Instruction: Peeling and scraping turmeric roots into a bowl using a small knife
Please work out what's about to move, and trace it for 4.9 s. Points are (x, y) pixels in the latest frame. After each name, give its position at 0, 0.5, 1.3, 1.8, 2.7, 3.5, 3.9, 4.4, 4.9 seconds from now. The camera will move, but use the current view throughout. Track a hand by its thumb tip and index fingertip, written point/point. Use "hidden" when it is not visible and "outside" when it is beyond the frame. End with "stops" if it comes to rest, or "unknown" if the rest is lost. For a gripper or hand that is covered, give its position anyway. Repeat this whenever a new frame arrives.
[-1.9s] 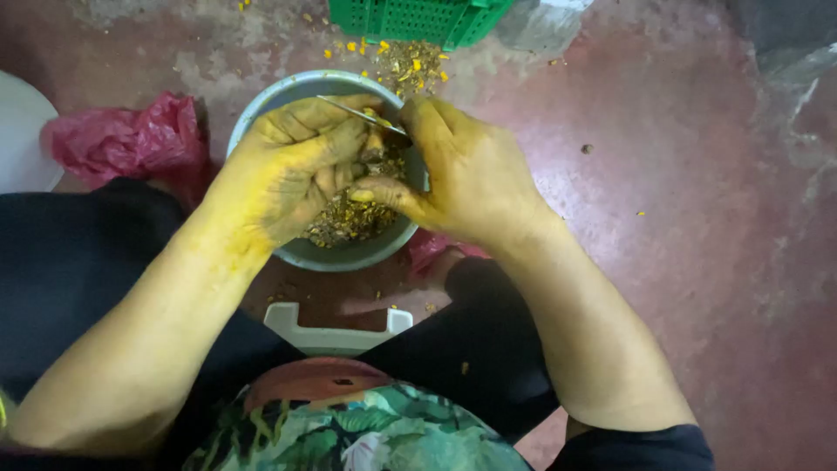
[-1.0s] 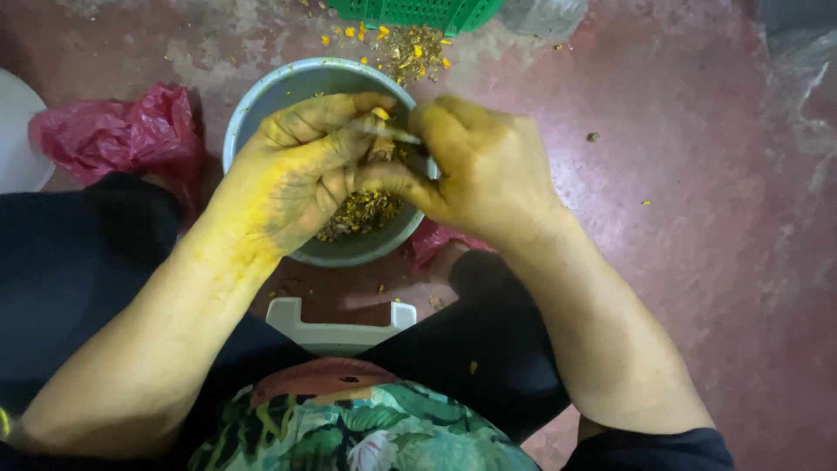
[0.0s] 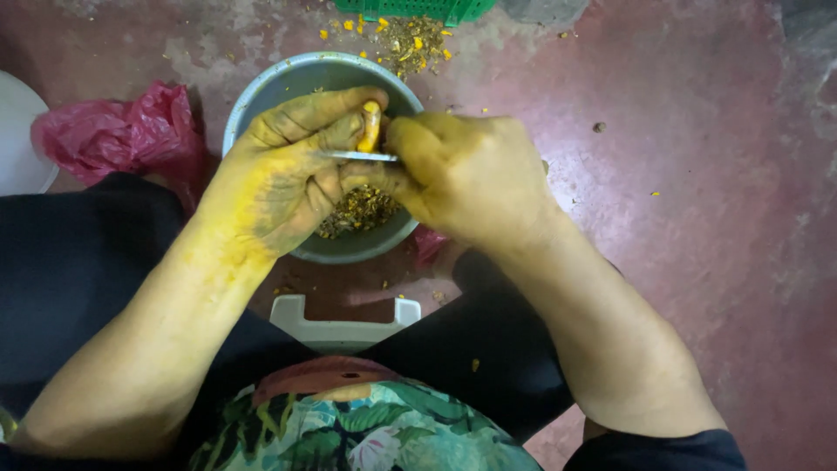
small knife: (378, 157) (379, 154) (390, 92) (385, 116) (370, 156) (389, 142) (393, 136) (393, 138) (384, 135)
left hand: (359, 131)/(378, 96) (351, 127)/(371, 96) (343, 119)/(359, 78) (347, 132)/(358, 106) (353, 130)/(376, 89) (349, 133)/(379, 96) (348, 134)/(379, 95) (343, 128)/(369, 87) (344, 133)/(367, 90)
right hand: (358, 170)/(413, 154) (364, 165)/(406, 145) (398, 115)/(402, 82) (349, 172)/(402, 108) (356, 168)/(391, 138) (349, 183)/(399, 131) (348, 184)/(402, 122) (361, 188)/(397, 133) (354, 176)/(401, 124)

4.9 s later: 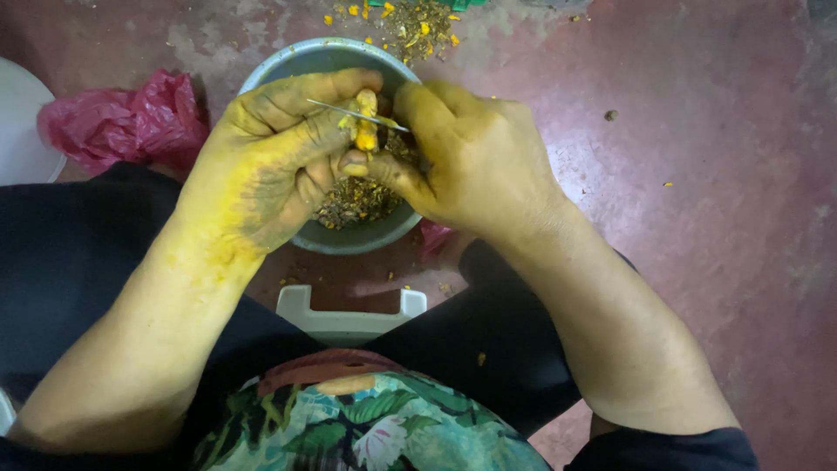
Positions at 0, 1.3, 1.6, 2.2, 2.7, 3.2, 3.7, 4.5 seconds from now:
small knife: (388, 124) (391, 149) (380, 155) (389, 112) (380, 98) (379, 125) (379, 103) (362, 149)
small slender turmeric root: (366, 122) (373, 125) (368, 125) (351, 104) (357, 119) (357, 123) (362, 129) (356, 115)
left hand: (347, 123)/(371, 77) (354, 143)/(375, 87) (353, 130)/(369, 88) (333, 103)/(368, 65) (337, 112)/(352, 76) (339, 120)/(356, 86) (340, 116)/(358, 85) (340, 109)/(352, 74)
right hand: (358, 168)/(406, 113) (359, 172)/(413, 139) (353, 173)/(401, 145) (377, 152)/(398, 98) (349, 169)/(405, 94) (344, 174)/(401, 122) (350, 169)/(407, 104) (351, 160)/(399, 144)

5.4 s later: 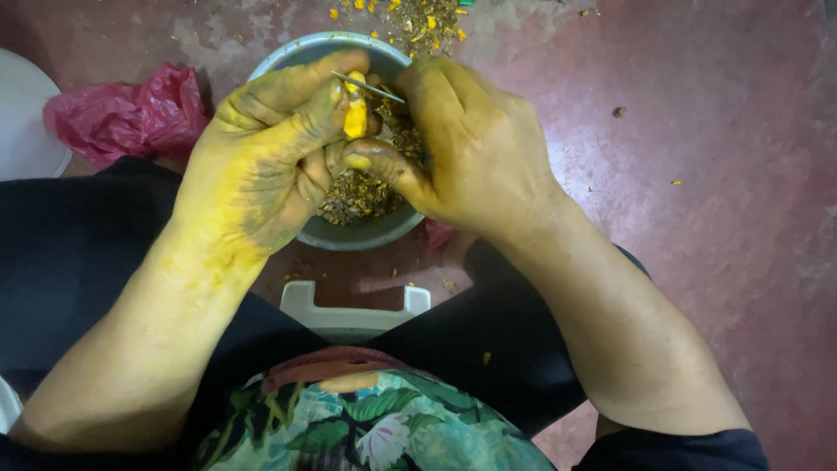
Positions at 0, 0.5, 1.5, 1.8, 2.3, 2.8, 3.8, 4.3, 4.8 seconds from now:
small knife: (386, 94) (390, 100) (379, 128) (388, 126) (396, 95) (383, 122) (380, 109) (381, 73) (374, 128)
small slender turmeric root: (356, 107) (368, 126) (363, 115) (358, 103) (374, 117) (367, 106) (353, 76) (376, 116) (347, 77)
left hand: (337, 108)/(345, 68) (351, 128)/(358, 82) (344, 102)/(352, 81) (336, 93)/(358, 64) (354, 123)/(353, 89) (352, 113)/(366, 71) (332, 103)/(350, 50) (360, 125)/(363, 87) (330, 91)/(347, 45)
right hand: (354, 157)/(401, 91) (352, 173)/(408, 97) (358, 166)/(399, 92) (366, 159)/(413, 120) (356, 164)/(414, 94) (358, 153)/(400, 106) (396, 134)/(392, 61) (405, 102)/(402, 40) (375, 153)/(392, 58)

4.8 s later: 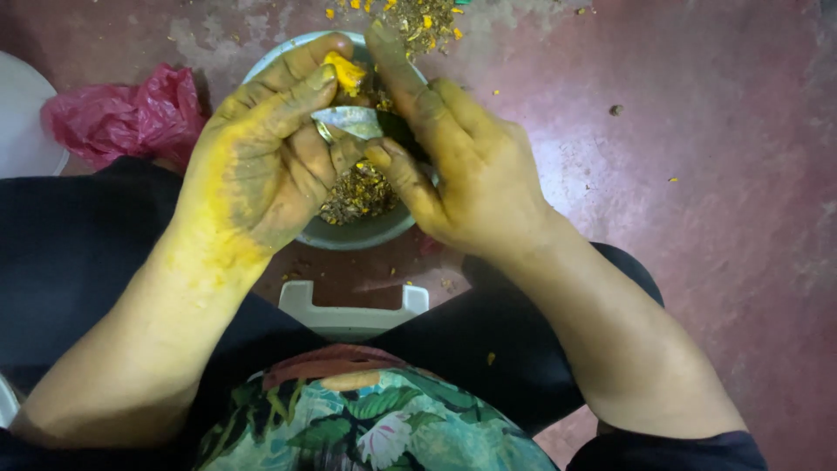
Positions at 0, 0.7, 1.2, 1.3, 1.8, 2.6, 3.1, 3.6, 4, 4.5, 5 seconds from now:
small knife: (373, 124) (371, 112) (384, 91) (395, 86) (425, 203) (454, 157) (446, 150) (459, 149) (457, 149) (458, 140) (447, 15)
small slender turmeric root: (345, 73) (364, 89) (368, 103) (371, 95) (295, 31) hidden hidden hidden hidden hidden hidden
thick knobby turmeric root: hidden hidden hidden hidden hidden hidden hidden hidden hidden (344, 138) (423, 40)
left hand: (329, 87)/(346, 42) (350, 117)/(352, 74) (362, 114)/(356, 91) (364, 110)/(360, 85) (285, 42)/(251, 49) (297, 146)/(292, 143) (311, 125)/(308, 126) (347, 186)/(342, 197) (336, 138)/(333, 122) (357, 145)/(347, 147) (414, 41)/(426, 13)
right hand: (373, 149)/(390, 54) (385, 141)/(387, 55) (404, 131)/(380, 61) (410, 111)/(369, 56) (434, 225)/(431, 222) (463, 171)/(474, 169) (473, 163)/(463, 161) (462, 160)/(472, 164) (461, 160)/(468, 161) (461, 153)/(465, 151) (458, 36)/(448, 13)

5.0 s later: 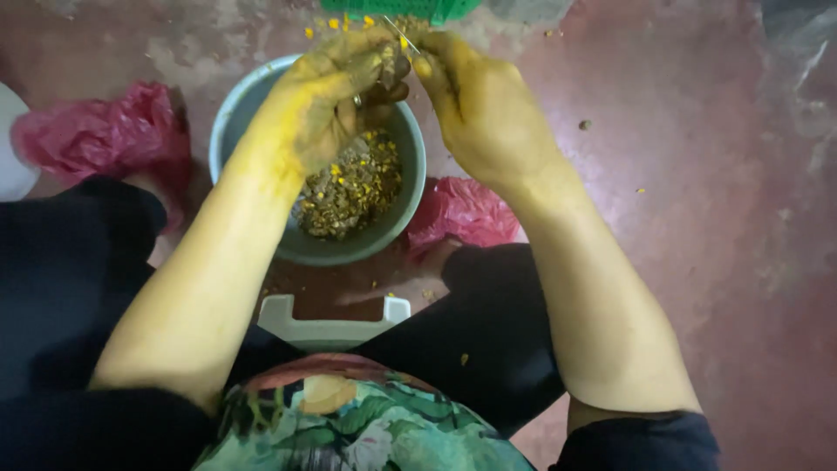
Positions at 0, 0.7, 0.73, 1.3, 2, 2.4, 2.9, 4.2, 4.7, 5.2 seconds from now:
small knife: (409, 44) (374, 107) (375, 108) (368, 110) (367, 148) (369, 129) (374, 114) (371, 114) (374, 124) (359, 149)
thick knobby turmeric root: (390, 64) (362, 137) (361, 137) (359, 134) (351, 133) (352, 142) (352, 140) (350, 136) (340, 123) (343, 126)
left hand: (380, 66)/(392, 39) (347, 132)/(360, 89) (346, 132)/(358, 90) (341, 126)/(355, 90) (336, 122)/(352, 91) (341, 130)/(358, 98) (336, 131)/(351, 104) (332, 121)/(355, 97) (327, 109)/(342, 88) (325, 113)/(345, 98)
right hand: (420, 64)/(411, 41) (345, 179)/(396, 106) (344, 178)/(396, 105) (338, 175)/(396, 117) (347, 170)/(386, 137) (345, 178)/(397, 123) (346, 177)/(412, 125) (346, 171)/(390, 85) (335, 184)/(393, 122) (333, 171)/(389, 145)

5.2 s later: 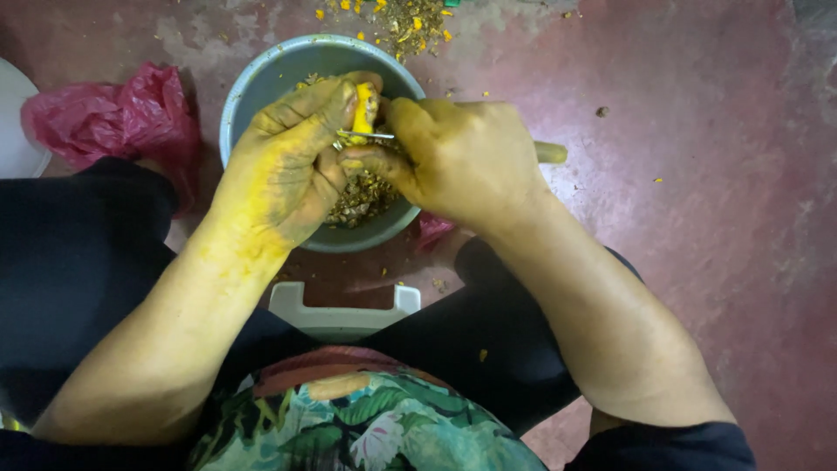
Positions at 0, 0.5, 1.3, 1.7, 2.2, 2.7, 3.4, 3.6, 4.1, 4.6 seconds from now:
small knife: (381, 136) (386, 128) (372, 142) (390, 101) (390, 112) (386, 122) (388, 104) (386, 110) (382, 124) (376, 138)
thick knobby turmeric root: (365, 111) (370, 111) (366, 110) (372, 131) (368, 127) (368, 112) (364, 130) (366, 138) (359, 122) (359, 116)
left hand: (347, 98)/(367, 82) (353, 101)/(372, 87) (347, 101)/(363, 80) (355, 113)/(371, 92) (355, 109)/(371, 90) (352, 103)/(369, 76) (349, 103)/(363, 78) (354, 113)/(374, 87) (350, 101)/(371, 81) (347, 96)/(366, 82)
right hand: (353, 158)/(411, 132) (352, 163)/(415, 128) (357, 158)/(389, 118) (348, 180)/(408, 94) (354, 170)/(407, 100) (354, 152)/(410, 117) (349, 181)/(401, 93) (380, 156)/(410, 113) (384, 166)/(403, 117) (377, 152)/(403, 127)

